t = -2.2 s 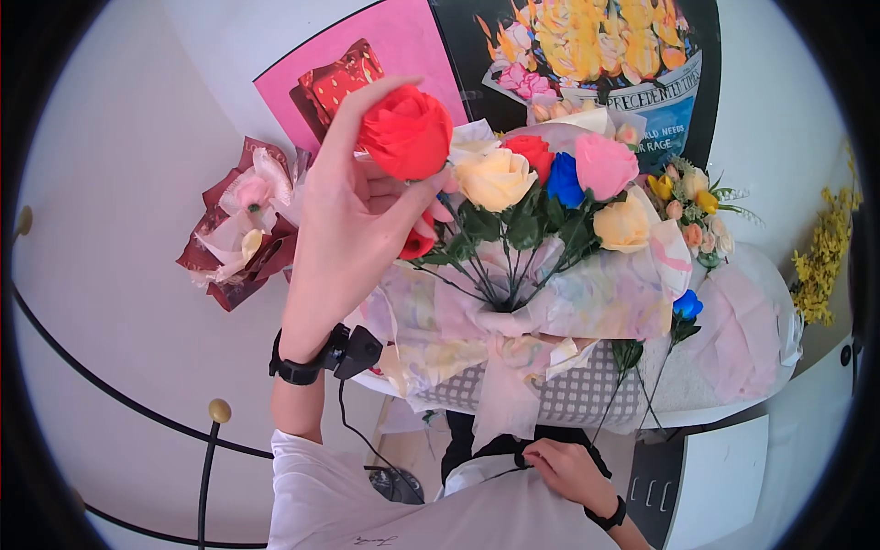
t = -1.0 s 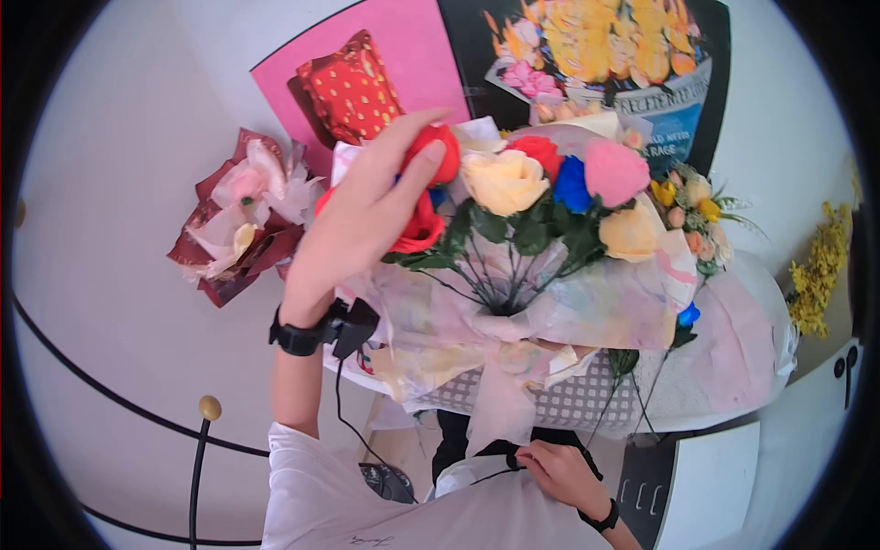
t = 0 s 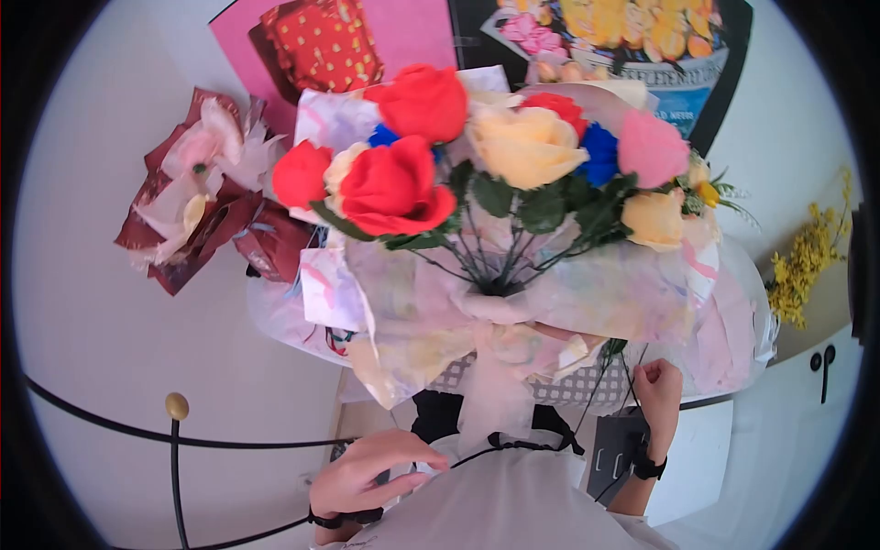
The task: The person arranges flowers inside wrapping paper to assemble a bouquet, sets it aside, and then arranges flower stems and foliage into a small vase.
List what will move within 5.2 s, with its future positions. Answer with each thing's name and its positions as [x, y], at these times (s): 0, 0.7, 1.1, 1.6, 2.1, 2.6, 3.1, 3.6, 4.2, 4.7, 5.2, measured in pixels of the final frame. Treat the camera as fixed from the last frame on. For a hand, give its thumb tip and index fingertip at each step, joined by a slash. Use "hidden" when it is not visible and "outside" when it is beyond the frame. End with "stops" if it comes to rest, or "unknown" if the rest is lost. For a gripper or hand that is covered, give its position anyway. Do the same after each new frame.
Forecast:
blue rose: hidden hidden [748, 272] [767, 423] [623, 422] [647, 518] [802, 225] [617, 118] [570, 192] [573, 194] [614, 202]
left hand: [426, 479]/[442, 460] [398, 467]/[413, 437] [401, 463]/[417, 433] [512, 479]/[539, 443] [508, 464]/[518, 454] [488, 458]/[502, 446] [497, 400]/[475, 330] [526, 366]/[500, 295] [529, 369]/[506, 303] [536, 372]/[509, 301] [537, 377]/[517, 307]
right hand: [639, 368]/[644, 374] [645, 370]/[649, 371] [674, 352]/[682, 351] [585, 455]/[584, 448] [535, 471]/[541, 449] [605, 514]/[674, 471] unknown

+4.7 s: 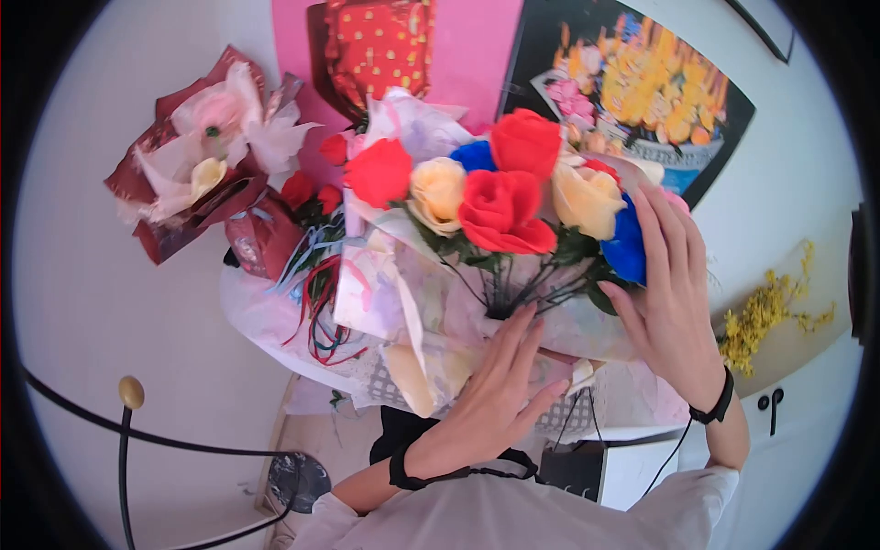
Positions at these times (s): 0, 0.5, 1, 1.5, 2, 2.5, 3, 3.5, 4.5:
blue rose: [626, 245] [650, 255] stops
pink rose: hidden hidden hidden hidden [628, 418] [585, 398] [705, 321] [591, 236] [560, 235]
left hand: [558, 384]/[538, 324] [557, 390]/[544, 330] [582, 468]/[601, 456] [579, 466]/[594, 453] [578, 447]/[596, 414] [556, 436]/[558, 418] [620, 365]/[625, 336] [560, 283]/[557, 264] [533, 347]/[515, 284]
right hand: [621, 287]/[641, 198] [692, 380]/[740, 347] [572, 412]/[585, 415] [599, 409]/[601, 412] [554, 453]/[562, 438] [567, 471]/[595, 446] [687, 373]/[766, 321] [617, 273]/[638, 235] [599, 265]/[599, 249]

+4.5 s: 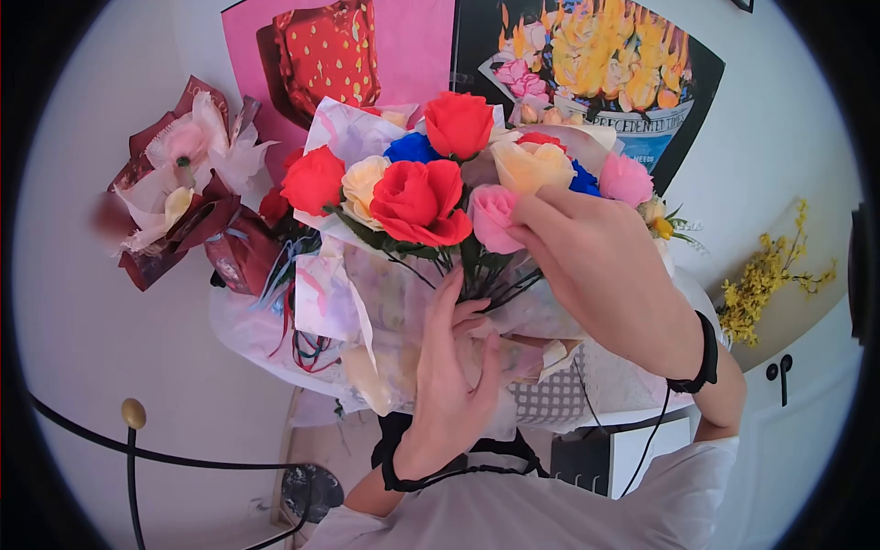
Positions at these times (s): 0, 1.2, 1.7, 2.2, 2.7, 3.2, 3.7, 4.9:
pink rose: [496, 217] [499, 238] stops
pale yellow rose: hidden hidden hidden [628, 384] [580, 466] [611, 456] [674, 483] [567, 243]
left hand: [489, 337]/[459, 274] [529, 355]/[517, 310] [544, 425]/[561, 409] [598, 440]/[612, 404] [565, 450]/[584, 437] [561, 452]/[578, 441] [554, 454]/[583, 429] [508, 366]/[496, 310]
right hand: [542, 243]/[538, 226] [610, 383]/[621, 381] [590, 396]/[597, 399] [567, 438]/[576, 434] [549, 441]/[560, 434] [588, 487]/[651, 446] [661, 501]/[694, 477] [547, 272]/[560, 221]

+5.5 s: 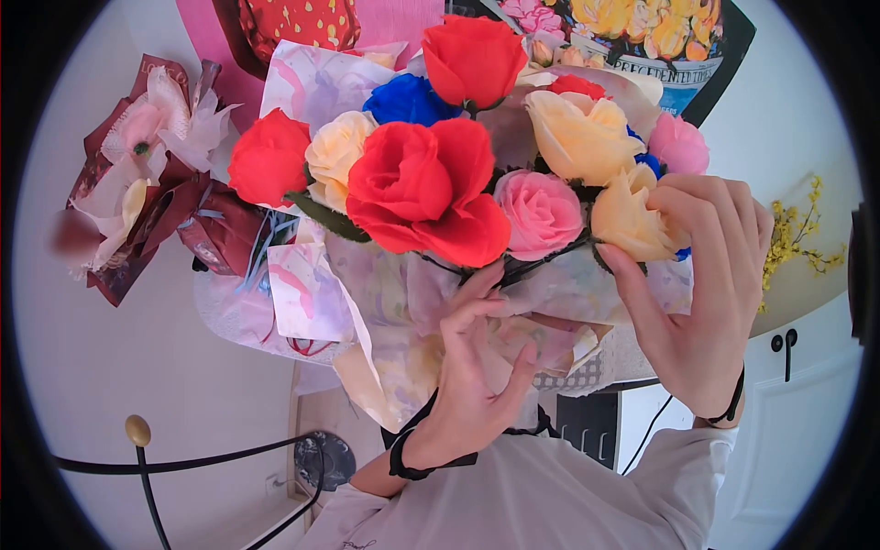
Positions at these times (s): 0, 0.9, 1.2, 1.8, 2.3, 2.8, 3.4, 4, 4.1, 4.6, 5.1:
pale yellow rose: [635, 216] [634, 226] [648, 262] [646, 202] [646, 185] [660, 215] [656, 181] [664, 241] [664, 241] [662, 211] [639, 240]
left hand: [528, 345]/[500, 299] [530, 350]/[505, 296] [538, 354]/[515, 298] [537, 350]/[513, 293] [537, 349]/[513, 292] [540, 347]/[514, 291] [543, 348]/[519, 294] [557, 360]/[548, 309] [559, 358]/[549, 309] [558, 350]/[541, 303] [551, 349]/[533, 299]
right hand: [627, 251]/[657, 207] [624, 264]/[647, 190] [610, 294]/[659, 192] [625, 247]/[661, 154] [642, 231]/[663, 170] [650, 242]/[668, 200] [634, 211]/[668, 145] [619, 268]/[692, 164] [622, 273]/[697, 178] [657, 249]/[694, 177] [632, 280]/[659, 237]

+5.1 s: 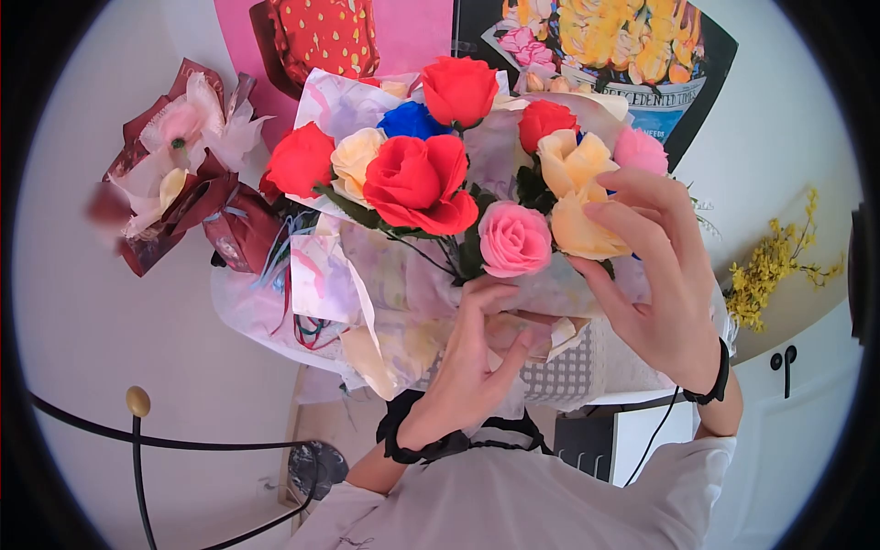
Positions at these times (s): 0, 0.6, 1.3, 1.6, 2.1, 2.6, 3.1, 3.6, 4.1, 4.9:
pale yellow rose: [588, 224] [597, 203] [525, 144] [545, 137] [516, 131] [529, 133] stops
left hand: [527, 335]/[511, 288] [518, 321]/[494, 274] [504, 318]/[484, 268] [509, 316]/[495, 263] [516, 315]/[498, 255] [521, 314]/[503, 254] [514, 343]/[507, 294] [412, 400]/[410, 387] [413, 377]/[409, 360] [418, 403]/[421, 385]
right hand: [589, 261]/[595, 213] [586, 243]/[588, 188] [543, 161]/[491, 112] [518, 169]/[508, 99] [535, 158]/[521, 118] [565, 163]/[528, 101] [596, 369]/[617, 340] [550, 366]/[555, 343] unknown

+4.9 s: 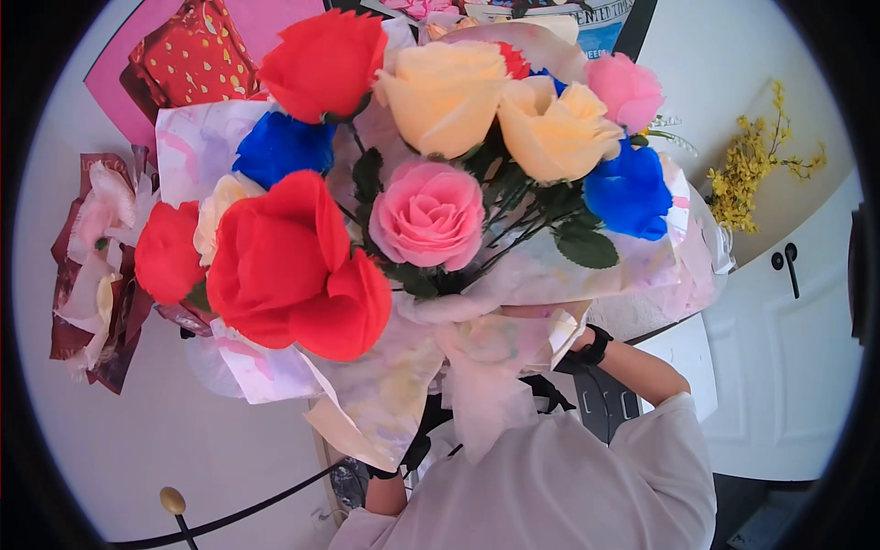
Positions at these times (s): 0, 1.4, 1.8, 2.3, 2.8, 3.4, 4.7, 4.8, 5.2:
wrapped bouquet of multicolored roses: [433, 254] [750, 222] [789, 192] [750, 154] [710, 142] [706, 142] [739, 143] stops
left hand: [422, 417]/[418, 396] [517, 324]/[524, 315] [519, 322]/[525, 314] [516, 319]/[522, 309] [513, 316]/[519, 309] [513, 317]/[519, 310] [526, 325]/[530, 317] [525, 328]/[530, 318] [521, 332]/[525, 322]
right hand: [521, 321]/[522, 299] [734, 316]/[740, 295] [766, 272]/[764, 257] [739, 198]/[735, 190] [709, 192]/[704, 188] [704, 188]/[698, 186] [762, 169]/[766, 139] [742, 155]/[747, 120] [744, 127]/[749, 107]

